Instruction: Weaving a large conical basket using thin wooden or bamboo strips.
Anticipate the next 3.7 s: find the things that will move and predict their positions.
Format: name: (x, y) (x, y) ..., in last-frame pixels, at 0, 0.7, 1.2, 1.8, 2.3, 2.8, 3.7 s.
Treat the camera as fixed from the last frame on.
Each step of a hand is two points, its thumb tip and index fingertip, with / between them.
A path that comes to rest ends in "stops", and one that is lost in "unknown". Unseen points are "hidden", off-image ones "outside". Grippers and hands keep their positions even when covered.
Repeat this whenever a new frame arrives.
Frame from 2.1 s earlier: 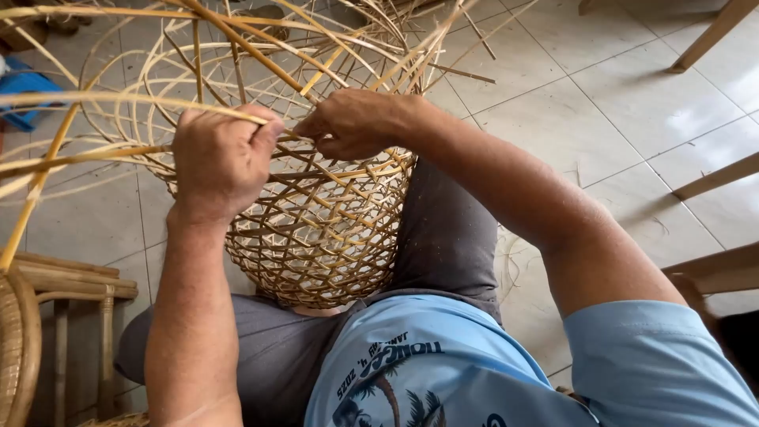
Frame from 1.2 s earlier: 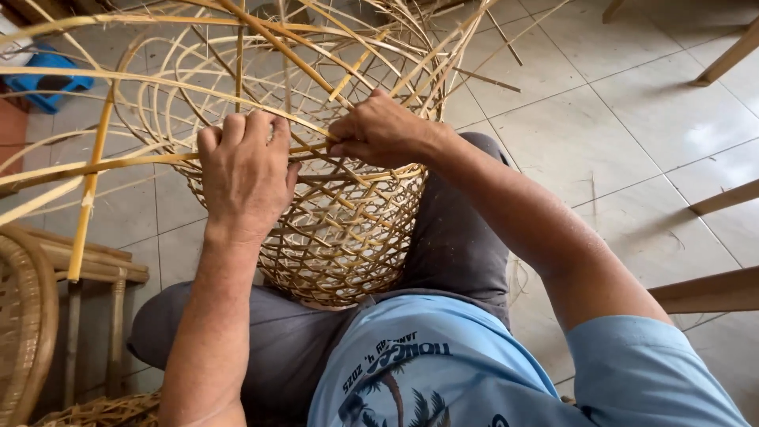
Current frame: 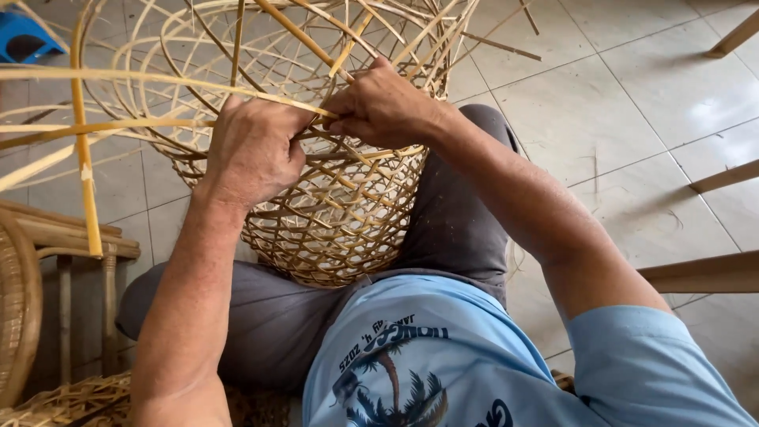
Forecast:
left hand: (289, 133)/(302, 137) (339, 119)/(313, 122) (335, 107)/(322, 125) (339, 114)/(315, 131) (327, 107)/(307, 145) (332, 109)/(312, 151) (338, 104)/(318, 138)
right hand: (331, 125)/(344, 129) (333, 130)/(345, 129) (332, 175)/(328, 107) (320, 145)/(310, 88) (301, 104)/(308, 96) (311, 93)/(304, 89) (304, 95)/(318, 78)

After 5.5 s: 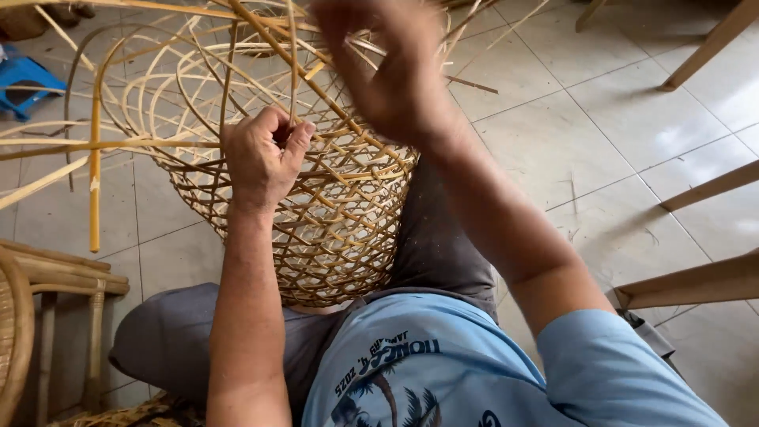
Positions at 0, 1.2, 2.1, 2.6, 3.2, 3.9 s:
left hand: (312, 122)/(297, 135) (294, 137)/(292, 131) (273, 127)/(273, 110) (288, 125)/(279, 124) (306, 114)/(308, 105) (304, 104)/(269, 113)

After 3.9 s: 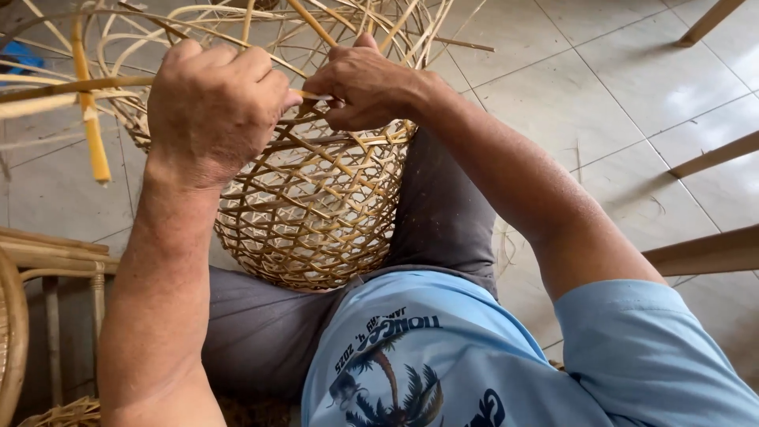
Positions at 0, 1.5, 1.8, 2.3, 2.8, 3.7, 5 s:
woven bamboo basket: (299, 166) (298, 164) (301, 166) (294, 167) (300, 159) (300, 159) (294, 125)
left hand: (293, 78)/(255, 89) (279, 92)/(241, 110) (276, 104)/(257, 106) (233, 123)/(233, 97) (187, 58)/(196, 46) (206, 54)/(194, 82) (354, 148)/(352, 171)
right hand: (339, 106)/(329, 114) (324, 84)/(312, 92) (292, 109)/(326, 106) (286, 115)/(323, 117) (287, 116)/(322, 122) (290, 110)/(323, 120) (307, 55)/(328, 66)

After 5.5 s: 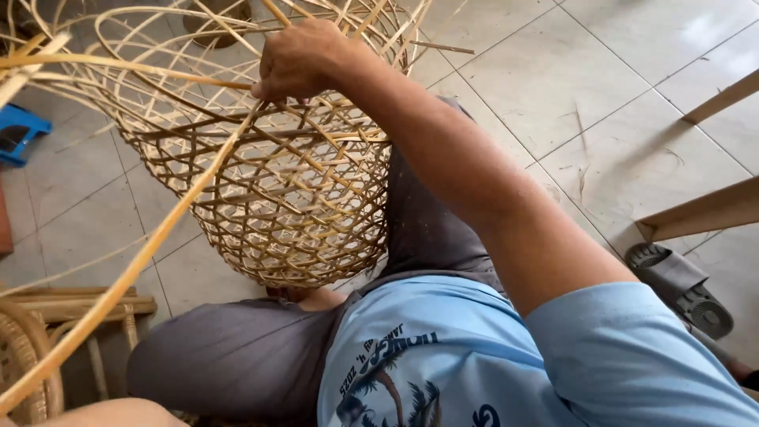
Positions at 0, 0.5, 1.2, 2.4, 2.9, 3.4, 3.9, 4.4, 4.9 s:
woven bamboo basket: (273, 157) (268, 162) (272, 170) (263, 192) (265, 189) (261, 192) (265, 186) stops
right hand: (253, 92)/(286, 97) (250, 92)/(292, 97) (276, 94)/(279, 103) (278, 135)/(295, 142) (240, 124)/(278, 135) (243, 122)/(285, 137) (247, 111)/(290, 120) (241, 104)/(285, 113) (244, 104)/(285, 113)

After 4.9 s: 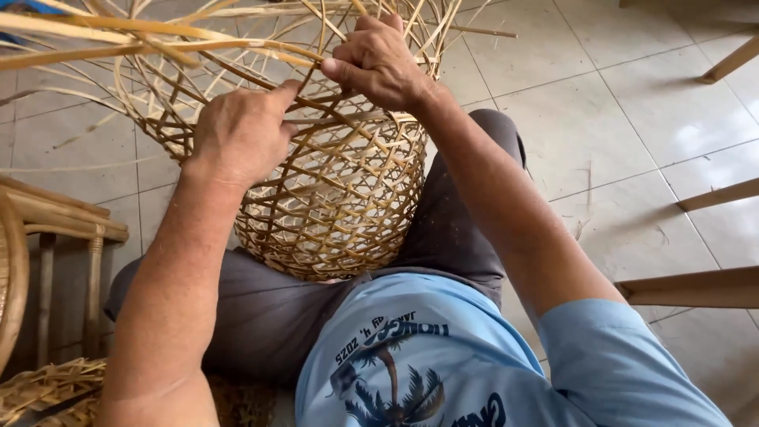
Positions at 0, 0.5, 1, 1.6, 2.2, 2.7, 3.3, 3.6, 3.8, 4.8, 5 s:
woven bamboo basket: (308, 152) (311, 155) (316, 159) (310, 157) (315, 155) (314, 154) (311, 127) (317, 134) (315, 127) (316, 144) (307, 147)
left hand: (283, 126)/(292, 83) (294, 132)/(285, 112) (318, 76)/(320, 83) (317, 85)/(318, 91) (317, 87)/(318, 88) (319, 88)/(324, 86) (265, 50)/(274, 62) (265, 63)/(264, 68) (270, 63)/(269, 68) (278, 76)/(275, 79) (279, 79)/(275, 74)
right hand: (326, 69)/(351, 91) (324, 77)/(349, 96) (331, 85)/(355, 100) (267, 76)/(286, 50) (315, 2)/outside (310, 38)/(285, 15) (206, 211)/(201, 196) (189, 363)/(159, 350) (104, 335)/(84, 321) unknown

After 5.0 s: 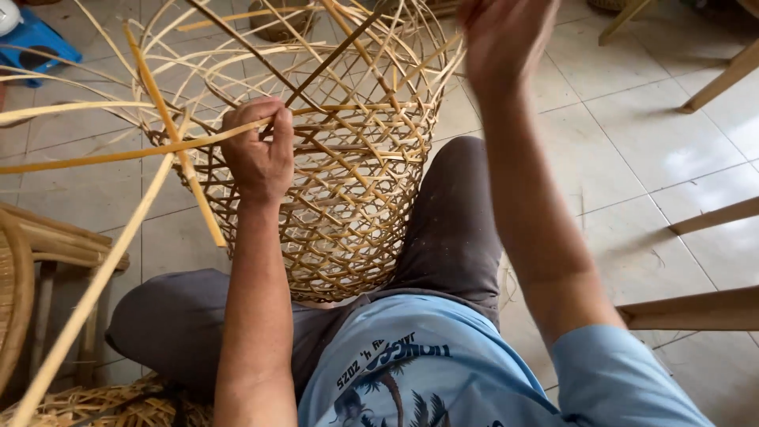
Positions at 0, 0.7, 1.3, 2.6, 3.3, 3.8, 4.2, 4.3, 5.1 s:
left hand: (285, 109)/(282, 104) (292, 109)/(288, 109) (290, 110)/(292, 93) (278, 127)/(268, 126) (299, 107)/(300, 109) (297, 98)/(300, 91) (300, 104)/(300, 99) (302, 110)/(300, 105) (286, 156)/(275, 104)

